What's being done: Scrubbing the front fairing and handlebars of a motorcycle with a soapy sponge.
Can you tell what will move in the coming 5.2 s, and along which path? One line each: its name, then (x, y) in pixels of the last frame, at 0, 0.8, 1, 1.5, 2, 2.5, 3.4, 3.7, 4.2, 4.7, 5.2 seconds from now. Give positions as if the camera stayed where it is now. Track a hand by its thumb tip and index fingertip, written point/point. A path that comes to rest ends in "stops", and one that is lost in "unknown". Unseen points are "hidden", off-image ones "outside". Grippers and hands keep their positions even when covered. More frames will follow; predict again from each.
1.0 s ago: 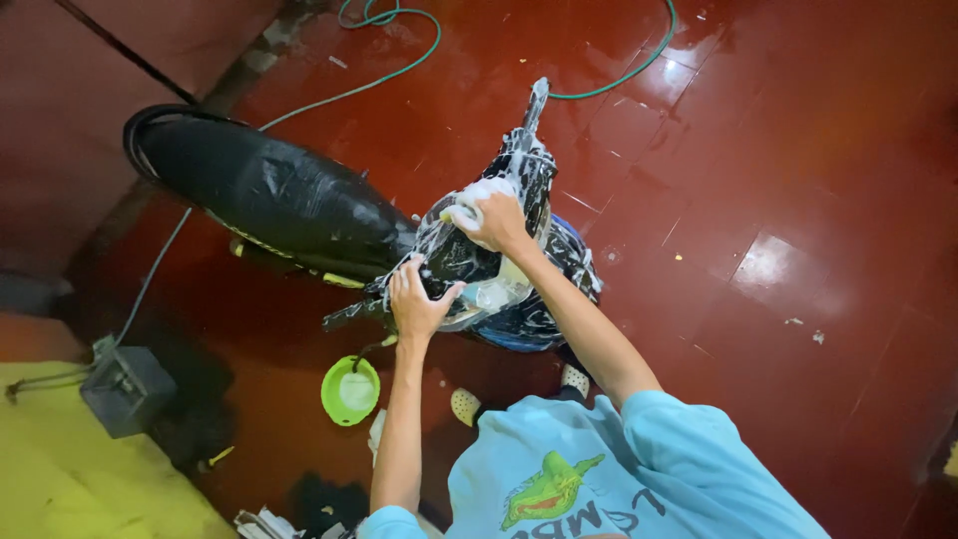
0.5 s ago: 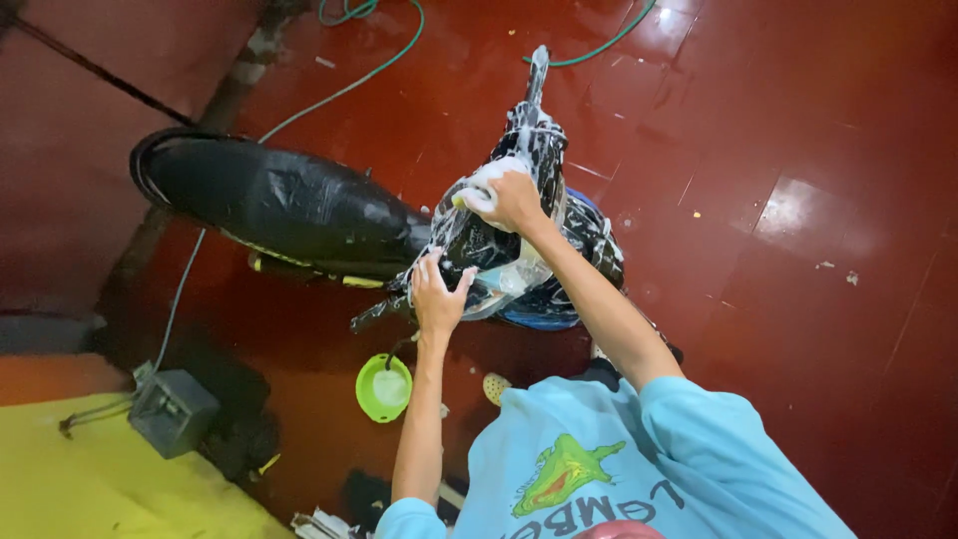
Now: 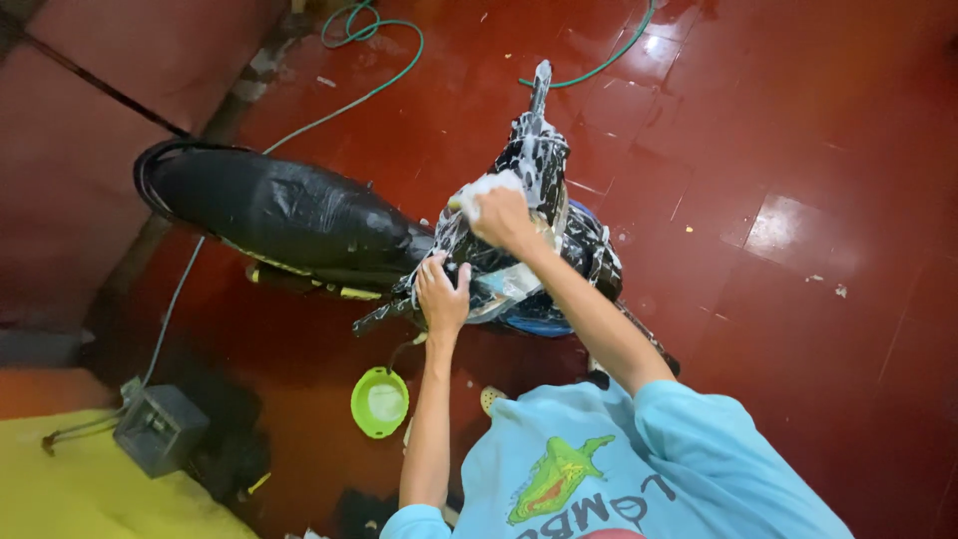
soapy yellow sponge: (481, 195) (485, 169) (483, 171) (444, 189) (469, 211) (454, 172) (477, 200) (485, 194) (477, 173) (484, 163) (503, 173)
black motorcycle handlebar assembly: (493, 240) (500, 231) (505, 234) (510, 194) (506, 219) (496, 215) (496, 223) (500, 226) (492, 226) (499, 218) (517, 212)
left hand: (475, 268)/(448, 257) (483, 285)/(452, 259) (484, 284)/(451, 259) (492, 255)/(437, 217) (420, 251)/(417, 259) (421, 260)/(415, 271) (417, 254)/(412, 261) (403, 268)/(400, 296) (409, 308)/(404, 330) (442, 315)/(442, 340) (424, 287)/(417, 307)
right hand: (467, 215)/(478, 214) (483, 180)/(491, 173) (477, 200)/(481, 192) (433, 220)/(440, 205) (456, 235)/(467, 218) (452, 185)/(460, 171) (470, 224)/(479, 211) (467, 213)/(474, 205) (465, 186)/(465, 175) (468, 182)/(471, 159) (486, 186)/(491, 180)

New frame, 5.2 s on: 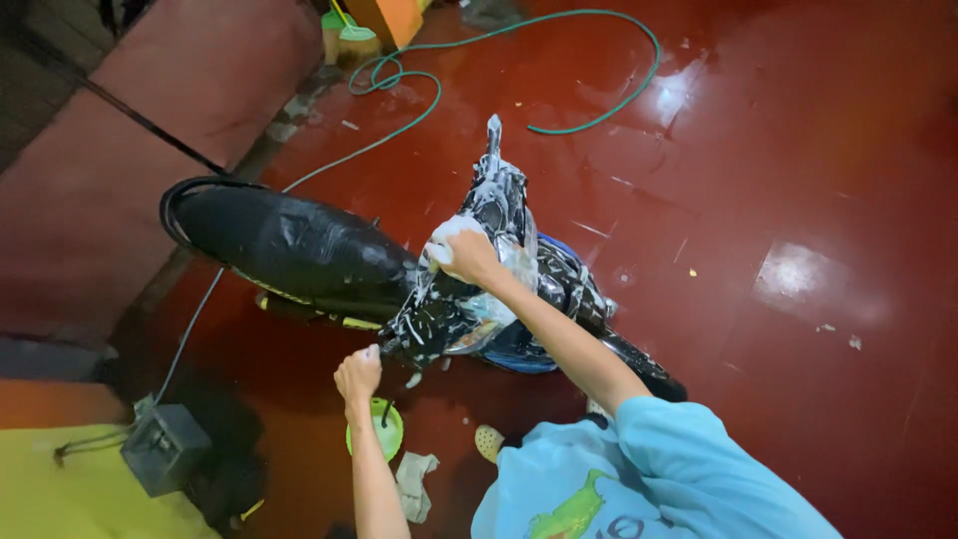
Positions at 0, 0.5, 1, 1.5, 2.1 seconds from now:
soapy yellow sponge: (448, 241) (444, 244) (442, 252) (445, 244) (437, 222)
black motorcycle handlebar assembly: (473, 273) (471, 275) (456, 286) (455, 286) (446, 289)
left hand: (376, 343)/(372, 362) (370, 333)/(369, 345) (413, 286)/(412, 272) (402, 297)/(391, 307) (416, 305)/(396, 319)
right hand: (430, 252)/(437, 246) (424, 254)/(436, 249) (422, 268)/(432, 258) (424, 257)/(431, 255) (419, 234)/(425, 231)

